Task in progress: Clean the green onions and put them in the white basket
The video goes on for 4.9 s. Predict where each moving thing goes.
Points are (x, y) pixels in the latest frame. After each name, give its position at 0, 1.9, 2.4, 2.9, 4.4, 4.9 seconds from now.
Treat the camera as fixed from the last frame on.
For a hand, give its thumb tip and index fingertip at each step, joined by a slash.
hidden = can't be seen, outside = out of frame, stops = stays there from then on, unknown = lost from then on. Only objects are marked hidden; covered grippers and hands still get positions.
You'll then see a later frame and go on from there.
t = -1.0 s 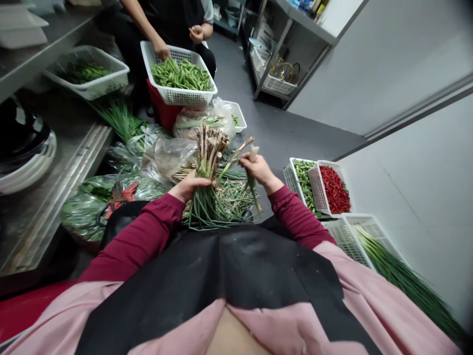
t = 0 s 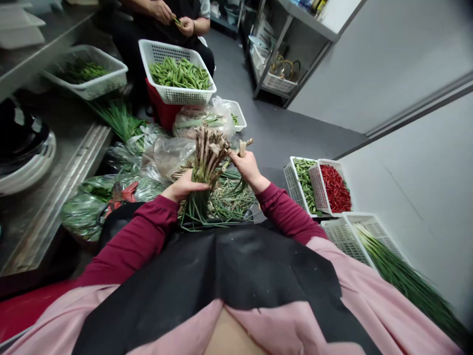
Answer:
bunch of unpeeled green onions: (201, 178) (193, 177) (194, 174) (209, 179) (218, 177) (216, 178)
bunch of peeled green onions: (242, 166) hidden (276, 169) (244, 169) (260, 179) (239, 180)
left hand: (210, 187)/(212, 179) (202, 185)/(203, 179) (202, 182)/(204, 175) (215, 182)/(218, 177) (228, 183)/(227, 177) (226, 183)/(225, 176)

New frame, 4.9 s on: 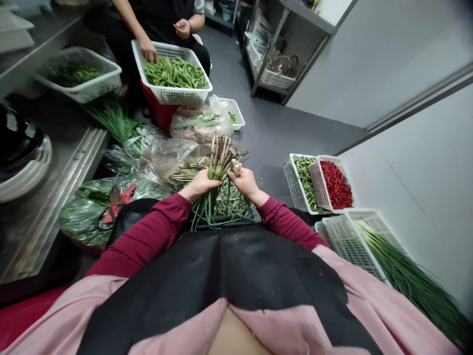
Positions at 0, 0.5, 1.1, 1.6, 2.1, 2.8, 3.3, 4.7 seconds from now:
bunch of unpeeled green onions: (213, 178) (208, 182) (205, 181) (206, 181) (205, 181) (205, 177) (202, 176) (208, 177)
bunch of peeled green onions: (236, 179) (278, 162) (248, 174) (270, 163) (238, 177) (228, 182) (233, 181) (234, 184)
left hand: (223, 183)/(221, 176) (218, 188)/(217, 182) (215, 187)/(215, 181) (213, 188)/(213, 182) (215, 186)/(216, 179) (211, 181)/(217, 173) (211, 179)/(216, 173) (221, 181)/(219, 172)
right hand: (227, 173)/(232, 179) (282, 145)/(280, 147) (234, 168)/(237, 166) (264, 151)/(263, 153) (226, 160)/(232, 167) (208, 176)/(214, 175) (219, 169)/(224, 170) (221, 174)/(224, 177)

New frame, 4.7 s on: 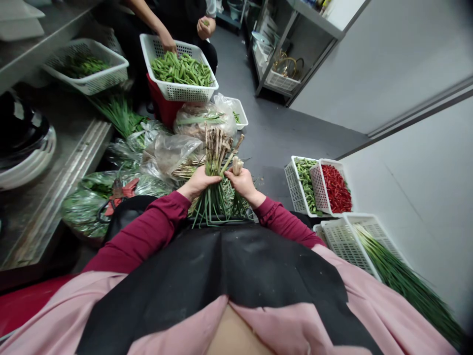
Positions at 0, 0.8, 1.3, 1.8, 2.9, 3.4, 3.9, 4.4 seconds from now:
bunch of peeled green onions: (237, 182) (236, 183) (262, 167) (265, 167) (270, 166) (247, 177) (267, 167) (237, 180)
left hand: (225, 179)/(223, 170) (222, 179)/(222, 170) (223, 184)/(220, 178) (225, 189)/(224, 181) (218, 186)/(216, 178) (220, 184)/(220, 176) (212, 179)/(221, 174) (216, 176)/(219, 171)
right hand: (225, 172)/(228, 175) (220, 177)/(226, 178) (261, 148)/(259, 147) unknown

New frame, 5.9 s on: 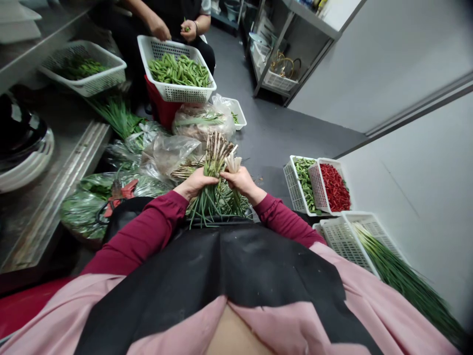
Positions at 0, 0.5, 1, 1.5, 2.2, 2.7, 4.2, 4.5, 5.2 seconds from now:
bunch of unpeeled green onions: (210, 176) (214, 176) (211, 175) (211, 179) (215, 180) (215, 183) (193, 165) (192, 163) (213, 175)
bunch of peeled green onions: (234, 180) (237, 176) (238, 180) (281, 154) (248, 167) (277, 153) (222, 188) (242, 178) (238, 174)
left hand: (221, 181)/(223, 173) (225, 181)/(224, 170) (222, 179)/(221, 172) (220, 185)/(219, 178) (223, 189)/(223, 181) (221, 193)/(222, 185) (201, 169)/(205, 159) (203, 163)/(202, 161) (224, 179)/(225, 169)
right hand: (219, 171)/(225, 174) (225, 161)/(230, 169) (225, 171)/(231, 173) (277, 135)/(280, 140) (250, 143)/(252, 153) (287, 126)/(287, 134) (207, 187)/(208, 182) (228, 168)/(233, 168) (224, 163)/(230, 164)

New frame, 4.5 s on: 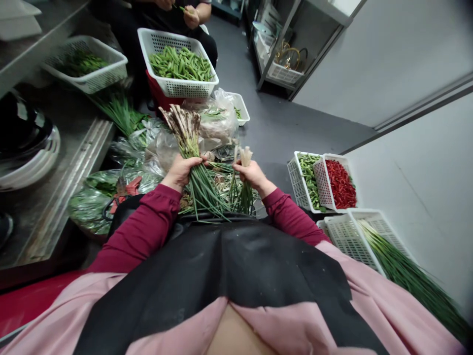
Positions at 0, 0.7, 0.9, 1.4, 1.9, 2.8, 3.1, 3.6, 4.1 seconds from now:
bunch of unpeeled green onions: (193, 161) (214, 172) (213, 172) (213, 178) (209, 178) (207, 177) (210, 175) stops
bunch of peeled green onions: (245, 176) (240, 171) (242, 175) (276, 154) (267, 160) (250, 172) (247, 171) (232, 180) (239, 175)
left hand: (204, 160)/(204, 158) (226, 177)/(227, 166) (225, 178)/(226, 168) (224, 186)/(223, 179) (218, 189)/(218, 182) (217, 185)/(217, 177) (220, 183)/(222, 177) (216, 178)/(224, 168) (223, 177)/(224, 170)
right hand: (230, 166)/(235, 165) (226, 160)/(231, 161) (229, 166)/(234, 167) (281, 132)/(284, 134) unknown

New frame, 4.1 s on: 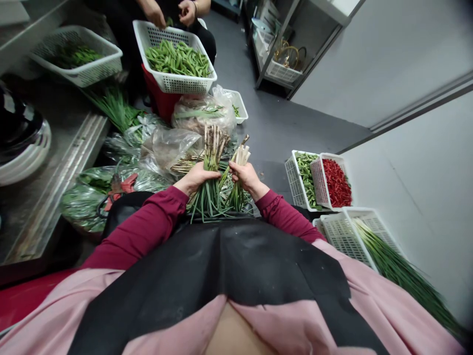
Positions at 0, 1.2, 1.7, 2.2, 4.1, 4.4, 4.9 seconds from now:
bunch of unpeeled green onions: (211, 171) (210, 174) (206, 176) (206, 174) (220, 172) stops
bunch of peeled green onions: (238, 173) (252, 169) (259, 169) (255, 170) (242, 180) stops
left hand: (222, 175)/(223, 168) (222, 182)/(220, 176) (215, 186)/(215, 178) (216, 184)/(215, 176) (229, 172)/(233, 169) (231, 177)/(232, 172) (233, 179)/(231, 170)
right hand: (227, 160)/(232, 166) (251, 150)/(255, 153) (249, 155)/(251, 157) (247, 151)/(249, 156) (227, 171)/(230, 171) (237, 163)/(237, 165) (229, 174)/(235, 175)

